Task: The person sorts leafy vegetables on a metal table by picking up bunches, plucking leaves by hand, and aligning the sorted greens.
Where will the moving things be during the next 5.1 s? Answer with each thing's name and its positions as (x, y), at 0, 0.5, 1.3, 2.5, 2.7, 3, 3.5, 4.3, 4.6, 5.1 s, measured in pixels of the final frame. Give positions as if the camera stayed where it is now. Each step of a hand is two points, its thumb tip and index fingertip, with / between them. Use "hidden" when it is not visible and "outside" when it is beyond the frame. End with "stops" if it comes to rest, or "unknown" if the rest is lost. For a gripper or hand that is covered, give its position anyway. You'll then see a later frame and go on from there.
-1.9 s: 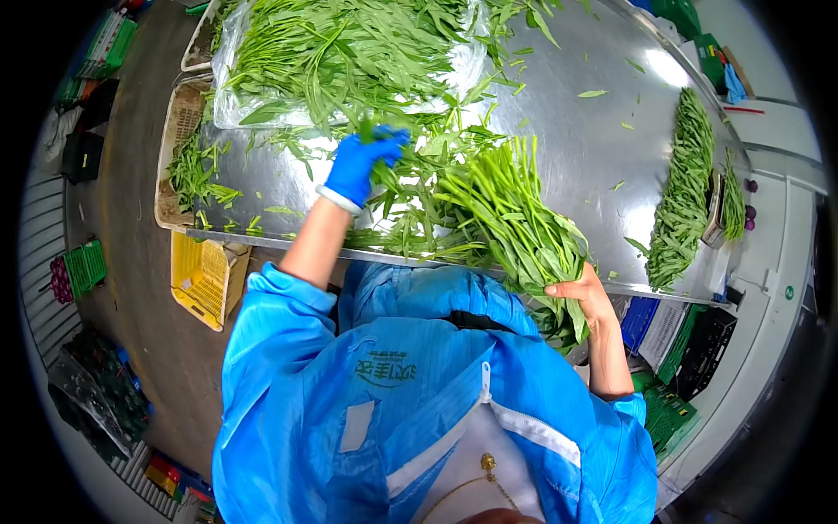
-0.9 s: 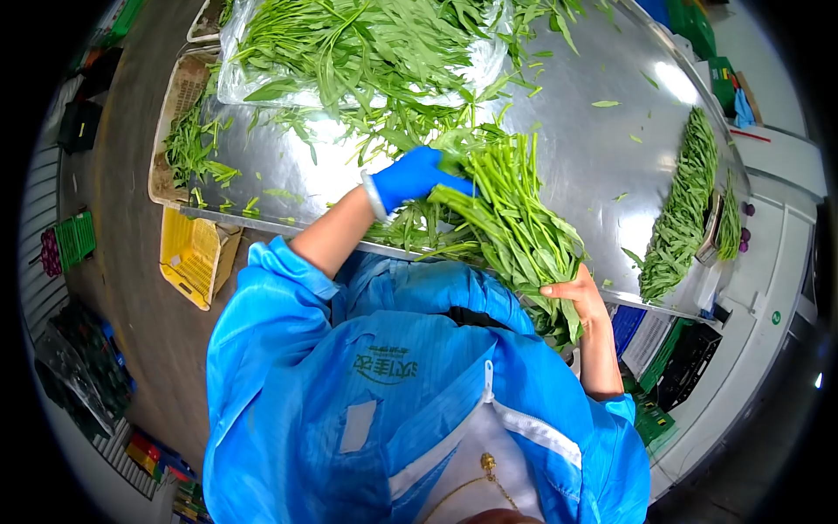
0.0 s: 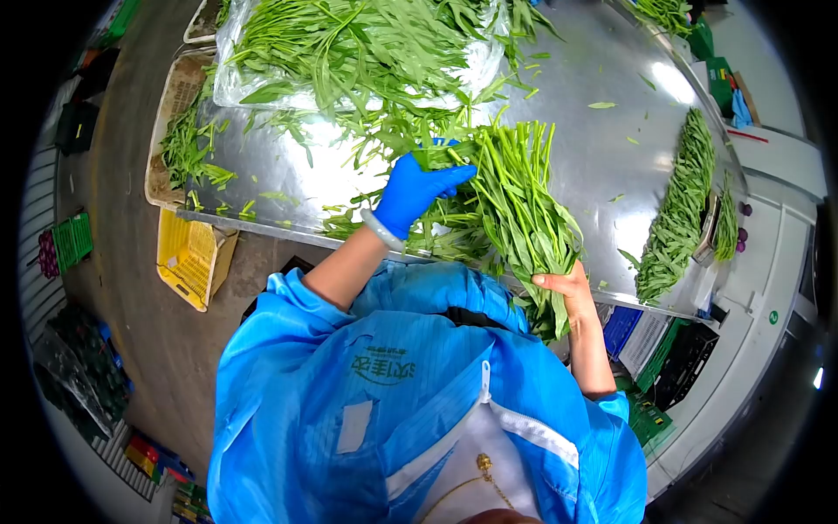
bunch of water spinach: (526, 220) (526, 217) (528, 224) (508, 235) (524, 235) (516, 232) (517, 240) (516, 230) (515, 224) (511, 225)
left hand: (465, 169)/(459, 153) (415, 134)/(420, 134) (468, 208)/(467, 207) (460, 185)/(476, 170) (384, 128)/(393, 111) (394, 152)/(393, 136) (494, 225)/(488, 192) (483, 197)/(489, 191) (475, 183)/(480, 176) (492, 193)/(505, 155)
right hand: (535, 281)/(539, 243) (537, 276)/(534, 240) (536, 283)/(539, 247) (532, 299)/(533, 251) (542, 303)/(544, 256) (535, 297)/(535, 252) (526, 295)/(526, 245) (527, 280)/(524, 233) stops

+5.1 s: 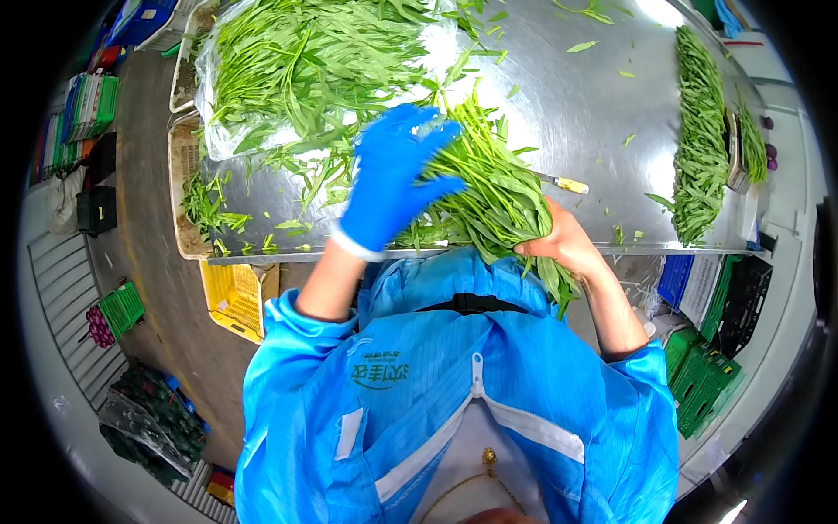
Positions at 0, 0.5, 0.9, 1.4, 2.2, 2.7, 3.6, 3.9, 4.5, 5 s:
bunch of water spinach: (495, 196) (496, 198) (499, 203) (501, 203) (503, 199) (506, 196) (493, 231) (487, 231) (504, 241) (510, 254)
left hand: (451, 171)/(448, 129) (428, 164)/(416, 146) (443, 164)/(437, 152) (441, 190)/(436, 171) (408, 185)/(409, 166) (445, 195)/(448, 184) (442, 181)/(463, 166) (391, 153)/(416, 144) (338, 173)/(355, 168) (358, 155)/(372, 150)
right hand: (520, 250)/(516, 199) (522, 256)/(519, 203) (527, 261)/(521, 204) (530, 264)/(532, 210) (541, 260)/(540, 206) (544, 260)/(547, 203) (548, 277)/(545, 216) (547, 280)/(542, 220) (574, 281)/(548, 230) (576, 287)/(539, 267)

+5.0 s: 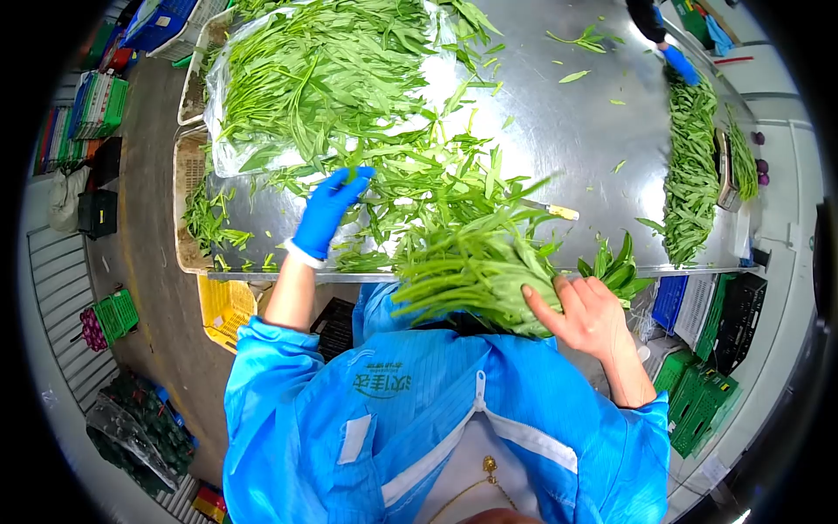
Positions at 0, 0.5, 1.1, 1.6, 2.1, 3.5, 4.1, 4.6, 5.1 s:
bunch of water spinach: (500, 275) (490, 294) (495, 290) (512, 239) (536, 230) (507, 219) (593, 162) (613, 148) (593, 163)
left hand: (360, 180)/(374, 177) (493, 230)/(501, 235) (415, 210)/(421, 193) (424, 181)/(444, 178) (371, 173)/(383, 186) (515, 223)/(533, 199) (558, 201)/(559, 190) (612, 199)/(609, 188) (587, 192)/(590, 194)
right hand: (563, 305)/(527, 287) (548, 316)/(505, 319) (563, 310)/(527, 297) (547, 295)/(544, 247) (567, 283)/(557, 254) (581, 215)/(558, 208) (587, 207)/(575, 201) (619, 210)/(611, 201) (605, 209)/(596, 202)

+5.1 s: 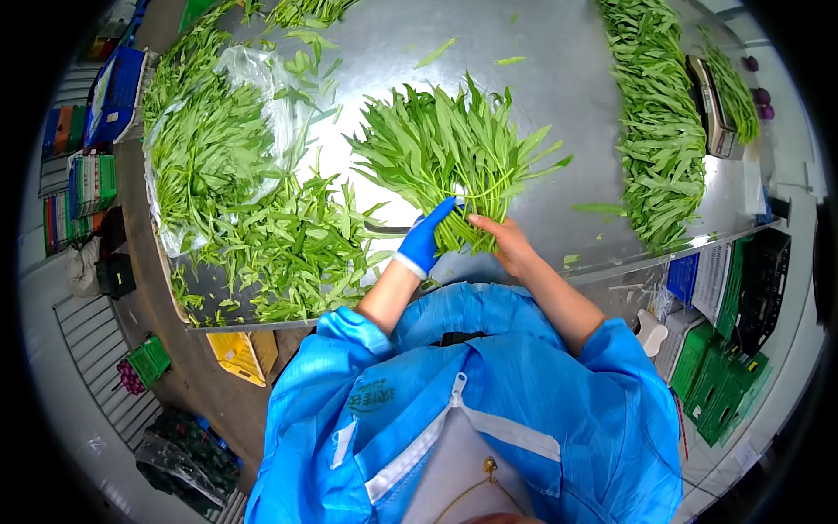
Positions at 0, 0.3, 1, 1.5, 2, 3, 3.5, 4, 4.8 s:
bunch of water spinach: (452, 164) (453, 161) (471, 161) (390, 150) (442, 159) (446, 159) (438, 161) (439, 169) (498, 116)
left hand: (447, 206)/(461, 204) (441, 217)/(450, 205) (450, 227)/(455, 207) (413, 206)/(415, 177) (445, 218)/(447, 203) (448, 223)/(444, 202) (439, 218)/(446, 208) (425, 236)/(439, 213) (375, 201)/(387, 185)
right hand: (473, 222)/(470, 212) (499, 209)/(495, 203) (526, 188)/(526, 183) (555, 143)/(553, 127) (472, 220)/(470, 209) (498, 202)/(497, 179) (462, 222)/(461, 210) (477, 219)/(470, 205) (527, 160)/(524, 153)

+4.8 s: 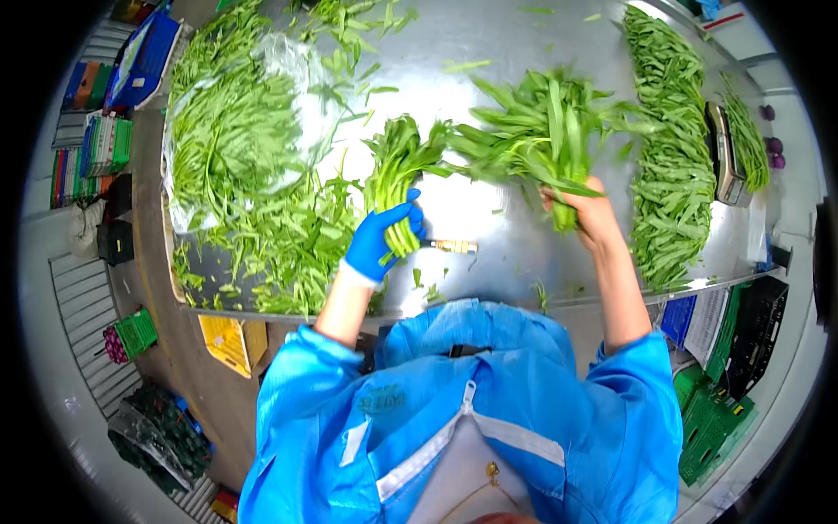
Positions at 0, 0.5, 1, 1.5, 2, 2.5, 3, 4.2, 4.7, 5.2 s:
bunch of water spinach: (530, 144) (474, 183) (478, 186) (462, 185) (481, 208) (652, 248) (774, 223) (111, 194) stops
pile of loose plucked leaves: (299, 246) (299, 246) (299, 246) (299, 246) (299, 246) (299, 246) (299, 246) (299, 234) (271, 274) (195, 269)
left hand: (402, 208)/(414, 194) (466, 234)/(477, 232) (481, 235)/(482, 227) (472, 241)/(479, 215) (388, 195)/(399, 184) (393, 194)/(403, 185) (415, 190)/(422, 184) (391, 189)/(383, 159) (258, 266)/(254, 245) (173, 237)/(175, 229)
right hand: (552, 189)/(549, 182) (484, 239)/(481, 231) (467, 262)/(465, 234) (477, 276)/(471, 234) (530, 306)/(517, 263) (653, 307)/(640, 278) (721, 288)/(705, 269) (465, 260)/(459, 244) (435, 270)/(429, 242) (207, 172)/(220, 168)

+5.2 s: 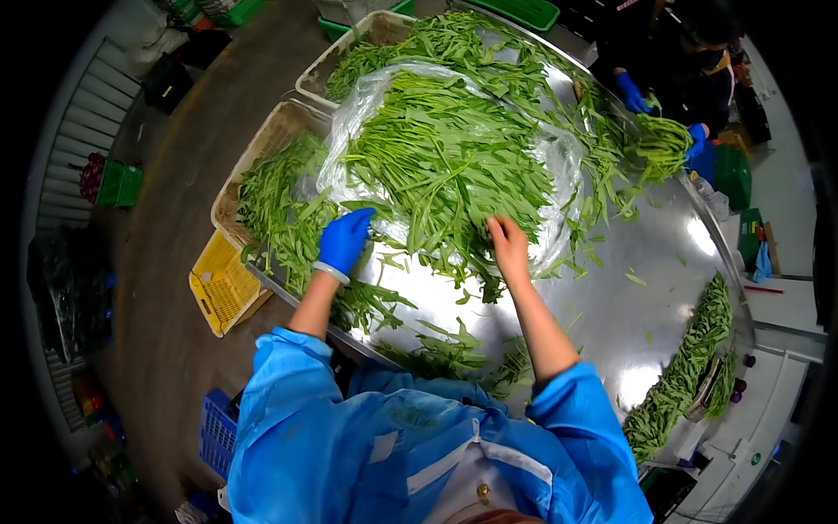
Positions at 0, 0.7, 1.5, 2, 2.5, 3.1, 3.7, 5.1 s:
bunch of water spinach: hidden (403, 168) (393, 171) (384, 167) (368, 197) (360, 242) (474, 330) (516, 326)
left hand: (366, 223)/(370, 214) (391, 187)/(400, 181) (368, 175)/(369, 173) (370, 161)/(374, 159) (365, 201)/(364, 183) (297, 222)/(300, 175) (497, 320)/(505, 289) (521, 326)/(528, 295)
right hand: (490, 223)/(492, 225) (447, 157)/(453, 153) (388, 163)/(390, 133) (387, 174)/(381, 150) (375, 220)/(375, 180) (501, 352)/(499, 332) (562, 399)/(571, 386) (542, 398)/(549, 384)

